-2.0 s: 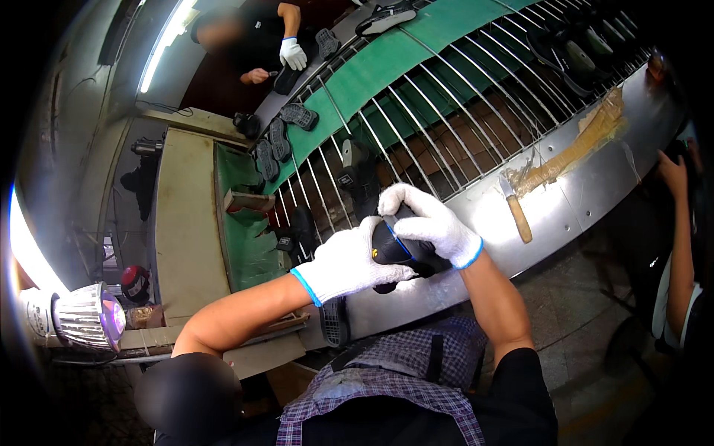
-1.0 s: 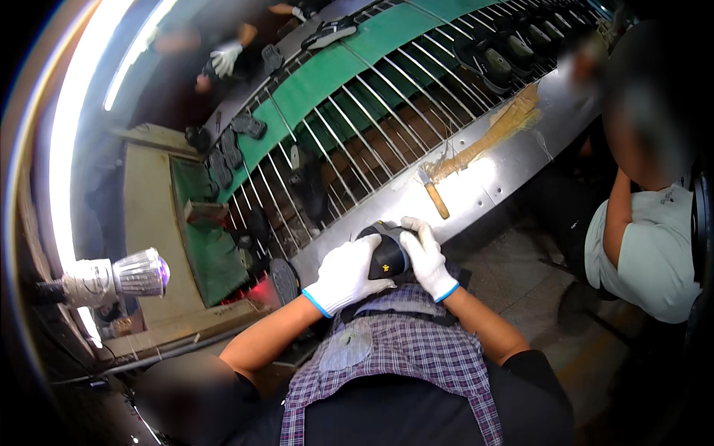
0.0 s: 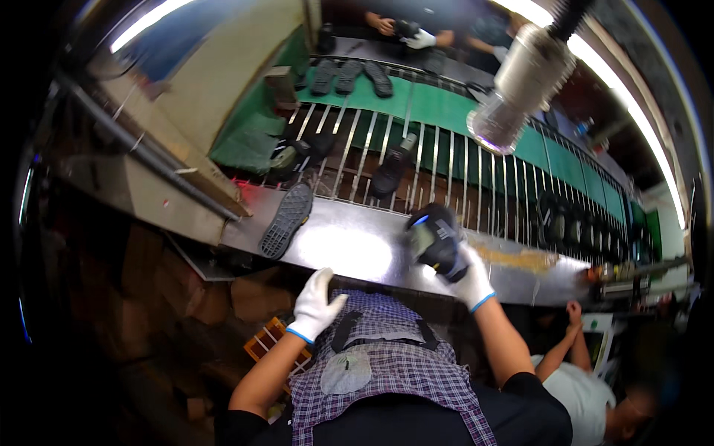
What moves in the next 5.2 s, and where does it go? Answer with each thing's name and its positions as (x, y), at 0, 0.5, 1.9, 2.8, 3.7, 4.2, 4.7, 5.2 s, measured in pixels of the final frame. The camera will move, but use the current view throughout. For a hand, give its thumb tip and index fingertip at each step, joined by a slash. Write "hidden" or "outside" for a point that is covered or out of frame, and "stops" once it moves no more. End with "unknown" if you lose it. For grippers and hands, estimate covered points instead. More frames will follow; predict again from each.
black sneaker upper on a last: (393, 167) hidden hidden hidden hidden (442, 257) (441, 311) (436, 287)
gray rubber sole: (287, 220) (287, 220) (287, 220) (287, 220) (287, 220) (290, 215) (288, 239) (344, 224)
left hand: (341, 298)/(329, 273) (354, 394)/(352, 398) (327, 346)/(327, 346) (256, 217)/(255, 215) (308, 256)/(304, 241) (300, 214)/(288, 207) (300, 201)/(291, 195) (336, 194)/(337, 179)
right hand: (463, 245)/(450, 244) (419, 186)/(414, 172) (408, 184)/(397, 162) (270, 229)/(266, 190) (346, 215)/(342, 204) (467, 255)/(439, 255) (477, 310)/(443, 299) (469, 282)/(415, 277)

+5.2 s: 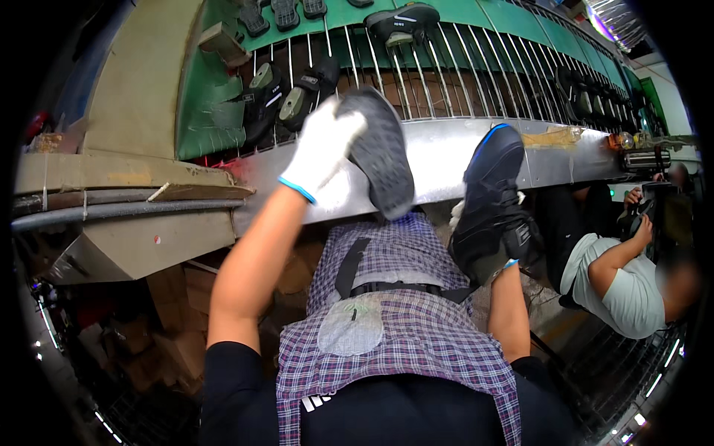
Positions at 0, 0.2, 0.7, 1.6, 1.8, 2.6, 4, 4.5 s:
black sneaker upper on a last: (492, 206) (461, 216) (430, 244) (425, 242) (422, 240) (447, 188) (467, 206) (453, 213)
gray rubber sole: (377, 153) (413, 204) (409, 189) (405, 197) (402, 195) (476, 80) (462, 132) (432, 134)
left hand: (359, 121)/(352, 104) (407, 187)/(400, 162) (415, 200)/(411, 165) (420, 232)/(412, 173) (416, 233)/(407, 172) (484, 158)/(482, 70) (445, 170)/(459, 101) (420, 159)/(435, 110)
right hand: (519, 195)/(463, 196) (491, 206)/(440, 211) (448, 228)/(421, 231) (438, 231)/(412, 235) (435, 229)/(411, 233) (478, 182)/(431, 173) (505, 172)/(488, 63) (476, 177)/(473, 92)

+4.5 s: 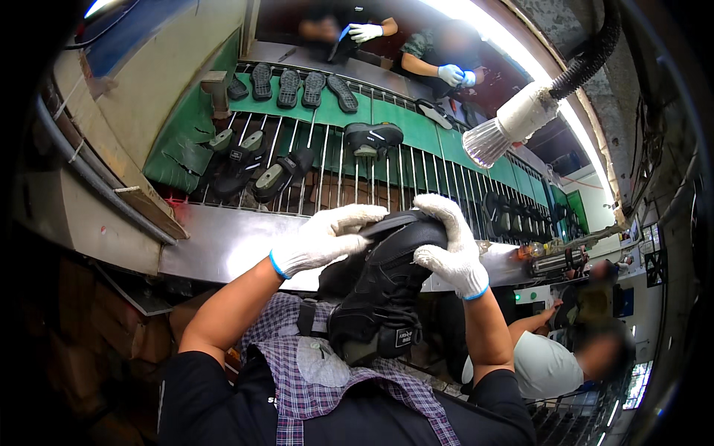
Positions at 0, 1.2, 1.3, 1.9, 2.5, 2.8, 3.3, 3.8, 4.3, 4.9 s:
black sneaker upper on a last: (385, 288) (312, 259) (311, 259) (337, 266) (311, 264) (310, 273) (310, 277) (312, 275) (307, 271) (306, 277)
gray rubber sole: (382, 226) (341, 217) (340, 217) (368, 220) (342, 230) (346, 224) (339, 241) (342, 232) (335, 238) (330, 245)
left hand: (364, 246)/(382, 213) (307, 227)/(327, 176) (303, 226)/(319, 179) (344, 249)/(359, 189) (319, 193)/(330, 184) (332, 188)/(323, 185) (329, 187)/(313, 185) (331, 185)/(319, 184) (320, 181)/(309, 177) (315, 186)/(305, 184)
right hand: (408, 259)/(416, 202) (325, 269)/(359, 205) (321, 279)/(359, 213) (368, 205)/(370, 189) (322, 268)/(357, 226) (347, 232)/(352, 205) (347, 268)/(349, 228) (359, 261)/(350, 222) (352, 287)/(348, 248) (343, 308)/(342, 265)

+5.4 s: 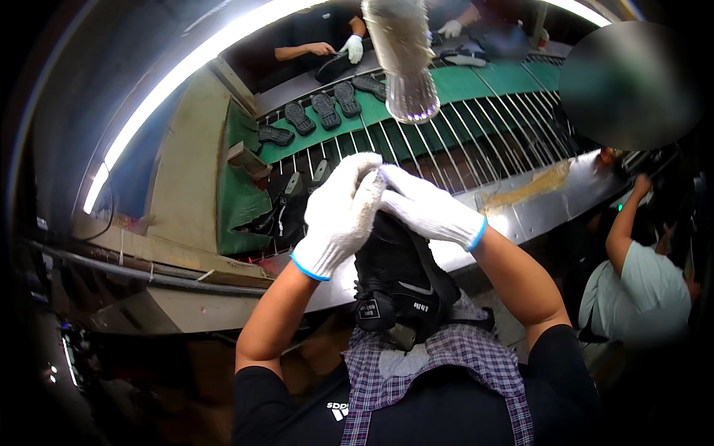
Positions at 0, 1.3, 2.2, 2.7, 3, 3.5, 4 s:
black sneaker upper on a last: (399, 279) (450, 277) (449, 276) (442, 277) (398, 251) (379, 241) (370, 234)
gray rubber sole: hidden (408, 244) (402, 252) (403, 251) (388, 221) (394, 232) (401, 221)
left hand: (378, 177)/(373, 159) (399, 268)/(411, 221) (384, 285)/(390, 242) (371, 300)/(376, 254) (355, 264)/(361, 249) (374, 261)/(364, 224) (365, 257)/(347, 219)
right hand: (374, 198)/(372, 170) (449, 163)/(427, 186) (449, 167)/(431, 185) (487, 167)/(448, 184) (481, 185)/(466, 212) (392, 231)/(385, 208) (420, 207)/(407, 198)

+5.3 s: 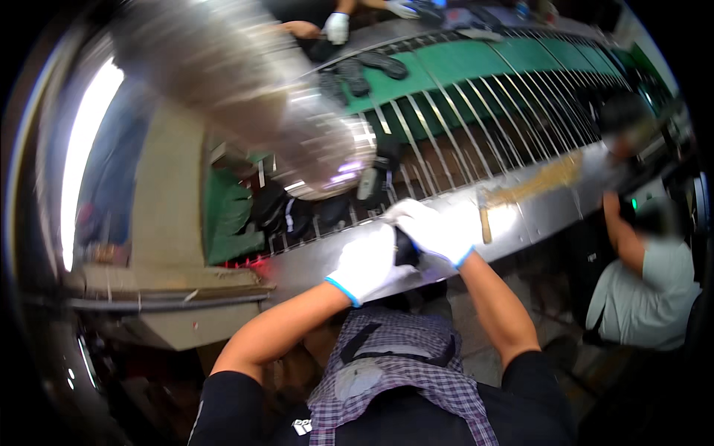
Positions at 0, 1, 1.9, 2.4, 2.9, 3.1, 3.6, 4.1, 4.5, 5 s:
black sneaker upper on a last: (404, 245) (419, 284) (423, 281) (466, 137) stops
black leather work shoe: (268, 207) (268, 207) (268, 207) (274, 200) (281, 195) (272, 195) (274, 210) (273, 210) (251, 226) (314, 269)
left hand: (411, 272)/(386, 228) (412, 327)/(408, 290) (387, 324)/(390, 301) (295, 225)/(273, 222) (294, 211)/(272, 210) (288, 197)/(266, 195) (288, 214)/(264, 197) (292, 213)/(270, 214) (260, 234)/(247, 220) (327, 287)/(316, 248)
right hand: (400, 221)/(391, 219) (427, 282)/(439, 274) (422, 280)/(412, 282) (469, 224)/(467, 220) (472, 308)/(478, 299) (453, 301)/(461, 289) (381, 259)/(392, 244) (420, 282)/(429, 267) (373, 253)/(375, 233) (320, 268)/(316, 239)

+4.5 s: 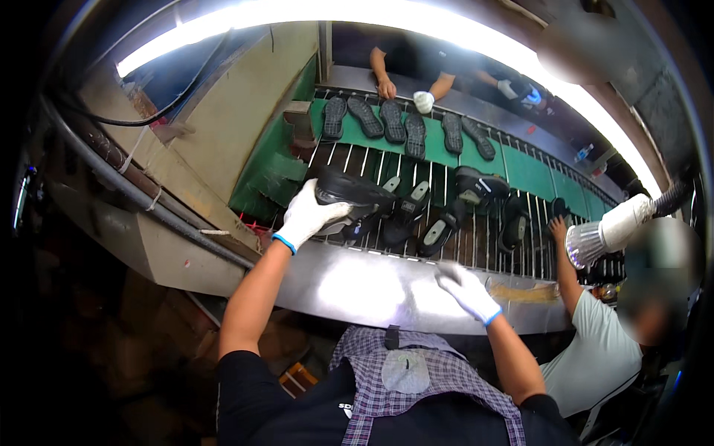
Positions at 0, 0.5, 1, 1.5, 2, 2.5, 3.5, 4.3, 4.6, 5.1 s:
black leather work shoe: (350, 196) (412, 274) (415, 289) (449, 286) (456, 284) (466, 289) (432, 273) (353, 286) (343, 304) (334, 300)
wooden-handled knife: (495, 299) (495, 299) (495, 299) (495, 299) (495, 299) (495, 299) (495, 299) (450, 317) (430, 324) (338, 317)
left hand: (348, 209)/(327, 186) (396, 296)/(388, 253) (375, 301)/(359, 253) (408, 296)/(385, 257) (414, 298)/(394, 254) (425, 305)/(408, 263) (417, 272)/(399, 228) (319, 284)/(286, 266) (322, 315)/(299, 317) (332, 313)/(324, 285)
right hand: (440, 282)/(440, 266) (398, 275)/(399, 245) (454, 270)/(438, 252) (458, 268)/(444, 249) (454, 268)/(448, 251) (449, 270)/(436, 259) (420, 243)/(430, 222) (478, 309)/(488, 296) (427, 310)/(421, 311) (356, 302)/(354, 311)

